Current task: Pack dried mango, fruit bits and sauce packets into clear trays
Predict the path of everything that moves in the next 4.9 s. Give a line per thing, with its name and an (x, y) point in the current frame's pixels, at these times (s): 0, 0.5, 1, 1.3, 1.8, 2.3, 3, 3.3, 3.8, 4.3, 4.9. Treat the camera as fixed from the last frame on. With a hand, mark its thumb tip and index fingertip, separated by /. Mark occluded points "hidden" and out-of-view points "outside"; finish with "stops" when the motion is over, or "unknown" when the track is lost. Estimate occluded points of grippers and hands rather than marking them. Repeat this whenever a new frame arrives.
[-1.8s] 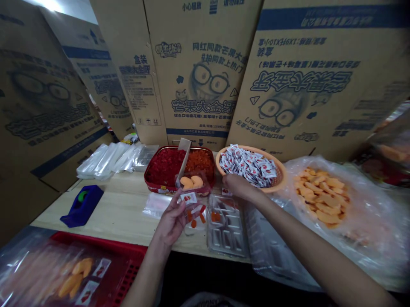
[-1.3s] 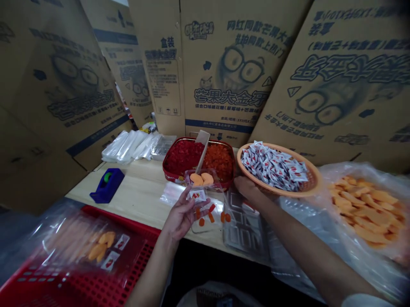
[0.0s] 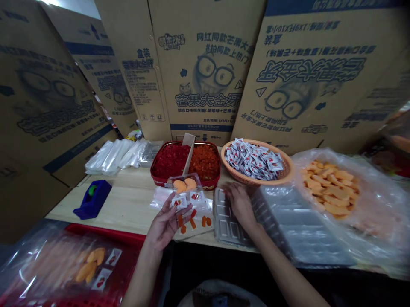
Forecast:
clear compartment tray: (190, 206) (189, 208) (189, 208) (190, 210) (199, 220) (209, 216) (237, 208) (239, 206) (250, 195) (247, 198) (245, 195)
clear tray lid: (232, 220) (232, 220) (230, 217) (230, 225) (200, 219) (203, 216) (237, 208) (239, 205) (252, 195) (249, 199) (248, 197)
clear plastic bag: (161, 200) (161, 200) (161, 200) (161, 200) (161, 200) (161, 200) (161, 200) (183, 208) (180, 231) (183, 239) (190, 244)
white and red sauce packet: (195, 197) (194, 200) (193, 200) (196, 202) (206, 205) (217, 209) (247, 205) (249, 203) (261, 198) (257, 199) (255, 197)
left hand: (177, 207)/(174, 193) (174, 210)/(172, 196) (174, 211)/(172, 196) (175, 211)/(174, 197) (184, 212)/(185, 198) (194, 210)/(194, 196) (187, 198)/(187, 200) (189, 198)/(188, 195) (197, 230)/(193, 232) (190, 235)/(190, 227) (188, 222)/(188, 223)
right hand: (231, 193)/(229, 186) (221, 191)/(222, 188) (227, 188)/(225, 186) (224, 179)/(225, 188) (179, 181)/(183, 180) (215, 198)/(210, 196) (246, 195)/(245, 192) (249, 193)/(247, 190) (263, 191)/(263, 186) (260, 191)/(259, 187) (258, 189)/(257, 185)

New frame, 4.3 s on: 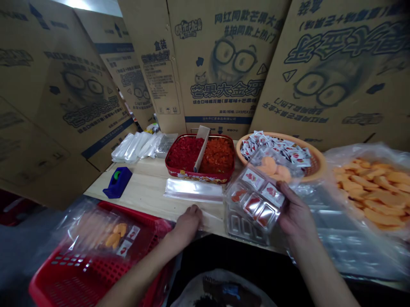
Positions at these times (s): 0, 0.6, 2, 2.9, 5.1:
clear compartment tray: (262, 193) (259, 190) (226, 172) (210, 195) hidden
clear tray lid: (262, 191) (259, 188) (227, 170) (210, 193) hidden
clear plastic bag: (192, 223) (199, 228) (213, 237) (202, 244) hidden
white and red sauce packet: (274, 194) (271, 192) (233, 177) (219, 193) hidden
left hand: (200, 222)/(201, 215) (198, 210)/(198, 211) (198, 199)/(196, 202) (193, 182)/(195, 185) unknown
right hand: (278, 187)/(276, 181) (276, 184)/(274, 179) (241, 168)/(242, 161) (220, 181)/(220, 174) (305, 184)/(302, 178)

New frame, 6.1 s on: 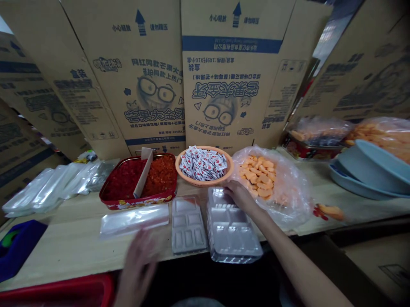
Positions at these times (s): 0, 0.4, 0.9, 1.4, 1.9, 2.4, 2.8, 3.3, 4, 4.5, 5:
clear compartment tray: (232, 223) (232, 220) (229, 221) (230, 220) (228, 221) (223, 221) (202, 228) (173, 221) (168, 218) (166, 217) (165, 213)
dried mango slice: hidden hidden hidden (241, 176) (224, 192) (219, 193) (201, 197) (164, 196) (157, 197) (156, 198) (153, 195)
dried mango slice: hidden hidden hidden hidden hidden (248, 170) (210, 197) (173, 194) (166, 194) (164, 194) (161, 191)
left hand: (155, 260)/(155, 241) (228, 262)/(235, 235) (223, 209)/(213, 197) (229, 211)/(219, 198) (222, 212)/(215, 198) (216, 213)/(210, 198) (195, 221)/(192, 201) (160, 219)/(160, 202) (155, 217)/(155, 203) (154, 215)/(154, 203) (154, 218)/(152, 201)
right hand: (225, 189)/(223, 190) (228, 184)/(224, 181) (268, 176)/(263, 172) (248, 174)/(244, 166) (253, 176)/(248, 175) (254, 172)/(251, 172) (209, 189)/(201, 193) (197, 174)/(197, 171) (198, 165)/(198, 167) (191, 174)/(189, 171) (172, 173)/(175, 172)

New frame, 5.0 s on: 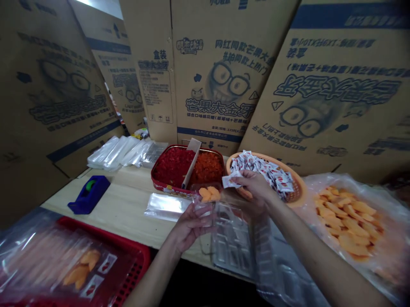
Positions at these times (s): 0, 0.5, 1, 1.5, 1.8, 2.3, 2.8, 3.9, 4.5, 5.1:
clear compartment tray: (213, 217) (207, 216) (184, 214) (150, 205) (150, 199) (154, 196) (157, 193) (161, 191) (156, 192) (156, 192)
dried mango slice: (205, 194) (197, 193) (173, 192) (138, 189) (140, 183) (142, 183) (146, 181) stops
dried mango slice: (214, 194) (206, 191) (182, 189) (147, 186) (148, 180) (151, 179) (153, 178) stops
white and red sauce packet: (229, 182) (200, 210) (174, 210) (140, 205) (142, 198) (145, 196) (149, 193) stops
white and red sauce packet: (237, 177) (218, 196) (190, 204) (156, 196) (158, 190) (161, 188) (163, 185) stops
red fruit bits: hidden hidden hidden hidden (166, 171) (157, 210) (162, 205) stops
orange fruit bits: hidden hidden hidden hidden hidden hidden (203, 181) (174, 195) (158, 205) (172, 200)
left hand: (206, 221)/(200, 200) (201, 222)/(196, 199) (169, 224)/(168, 198) (137, 213)/(134, 196) (140, 207)/(137, 190) (144, 204)/(141, 188) (150, 201)/(146, 185) (154, 199)/(150, 185) stops
right hand: (232, 179)/(232, 177) (214, 197)/(212, 198) (191, 195)/(187, 193) (173, 172)/(174, 172) (166, 172)/(166, 172) (196, 178)/(195, 178) (203, 186)/(201, 185) (173, 190)/(174, 190) (153, 198)/(154, 198) (160, 193)/(159, 192)

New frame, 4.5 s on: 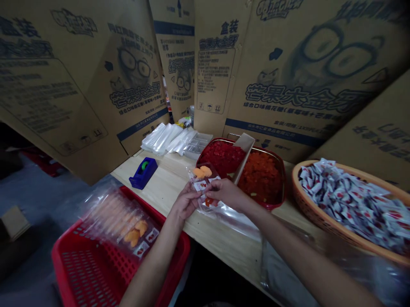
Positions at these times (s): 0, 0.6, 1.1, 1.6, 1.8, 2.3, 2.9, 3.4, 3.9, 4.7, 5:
clear compartment tray: (206, 187) (206, 187) (208, 187) (209, 188) (209, 188) (211, 193) (213, 213) (218, 224) (224, 245) (255, 269) (285, 266)
clear tray lid: (285, 266) (285, 266) (285, 266) (285, 266) (285, 266) (285, 266) (285, 266) (291, 264) (301, 296) (255, 268) (284, 263)
dried mango slice: (199, 173) (198, 172) (198, 172) (199, 172) (198, 172) (203, 178) (203, 190) (207, 198) (216, 213) (243, 223) (284, 224)
dried mango slice: (206, 171) (206, 171) (206, 171) (207, 171) (206, 170) (212, 177) (214, 189) (218, 197) (227, 215) (258, 228) (304, 234)
white and red sauce packet: (201, 185) (200, 185) (200, 185) (200, 185) (201, 185) (204, 193) (202, 208) (205, 218) (213, 237) (238, 250) (271, 246)
white and red sauce packet: (215, 180) (215, 181) (215, 182) (216, 182) (216, 181) (221, 188) (223, 205) (227, 215) (235, 238) (266, 262) (302, 269)
red fruit bits: (214, 202) (213, 201) (215, 197) (215, 197) (215, 197) (215, 212) (215, 236) (219, 248) (224, 274) (252, 298) (275, 287)
orange fruit bits: (210, 202) (224, 200) (225, 199) (226, 200) (225, 200) (228, 214) (232, 236) (237, 249) (244, 280) outside outside
left hand: (203, 194)/(199, 178) (202, 193)/(199, 178) (201, 193)/(198, 177) (202, 193)/(199, 177) (202, 193)/(199, 177) (204, 202)/(200, 181) (199, 220)/(197, 194) (203, 230)/(200, 202) (211, 240)/(207, 212) (242, 259)/(236, 226) (241, 219)/(242, 209)
right hand: (206, 194)/(206, 194) (212, 189)/(211, 188) (252, 186)/(249, 189) (254, 188)/(252, 183) (228, 194)/(225, 193) (213, 208)/(210, 209) (284, 218)/(279, 213) (289, 218)/(283, 215) (283, 213)/(277, 227) (261, 237)/(256, 226) (296, 250)/(293, 235)

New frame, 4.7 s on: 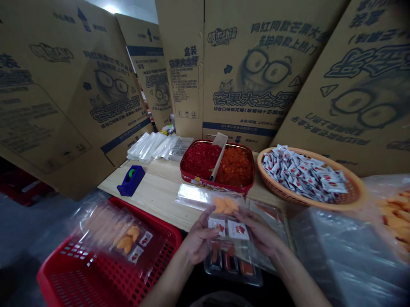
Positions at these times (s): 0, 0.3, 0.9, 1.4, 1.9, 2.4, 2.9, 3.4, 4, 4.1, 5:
clear compartment tray: (231, 238) (253, 230) (274, 214) (298, 199) (293, 195) (277, 187) (247, 212) (246, 221) (277, 191) (281, 193) (279, 187)
clear tray lid: (232, 238) (254, 229) (276, 213) (303, 198) (300, 194) (285, 187) (255, 214) (254, 223) (288, 193) (292, 195) (295, 190)
clear plastic bag: (205, 199) (205, 199) (215, 200) (218, 222) (232, 246) (246, 263) (253, 258) (243, 268) (265, 289) (263, 284) (260, 281)
dried mango slice: (220, 205) (249, 198) (283, 188) (322, 179) (316, 177) (302, 173) (249, 181) (248, 186) (305, 176) (313, 177) (309, 170)
dried mango slice: (231, 206) (263, 203) (297, 198) (338, 192) (331, 191) (316, 186) (257, 190) (256, 194) (321, 189) (328, 191) (326, 186)
white and red sauce packet: (217, 227) (242, 218) (265, 199) (293, 184) (289, 179) (274, 174) (241, 193) (243, 206) (272, 180) (276, 180) (272, 176)
white and red sauce packet: (238, 230) (264, 229) (285, 219) (311, 212) (307, 206) (287, 195) (258, 216) (261, 226) (291, 206) (295, 207) (291, 202)
red fruit bits: (229, 260) (247, 249) (261, 226) (278, 208) (274, 201) (255, 190) hidden hidden (257, 203) (262, 203) (258, 198)
orange fruit bits: (247, 268) (264, 263) (272, 241) (282, 226) (283, 221) (259, 204) (252, 249) (259, 266) (268, 218) (272, 218) (266, 214)
left hand: (219, 231)/(216, 209) (218, 203)/(219, 195) (214, 203)/(216, 204) (218, 198)/(213, 204) (225, 219)/(219, 213) (244, 243)/(231, 230) (214, 208)/(240, 211) (230, 215)/(226, 218) (244, 237)/(242, 241) (246, 241)/(237, 242) (247, 251)/(233, 240)
right hand: (232, 211)/(230, 206) (258, 215)/(257, 206) (287, 204)/(287, 200) (322, 197)/(317, 190) (319, 194)/(318, 189) (303, 184)/(300, 179) (255, 196)/(248, 192) (254, 203)/(247, 198) (309, 190)/(306, 182) (315, 193)/(314, 185) (314, 189)/(316, 178)

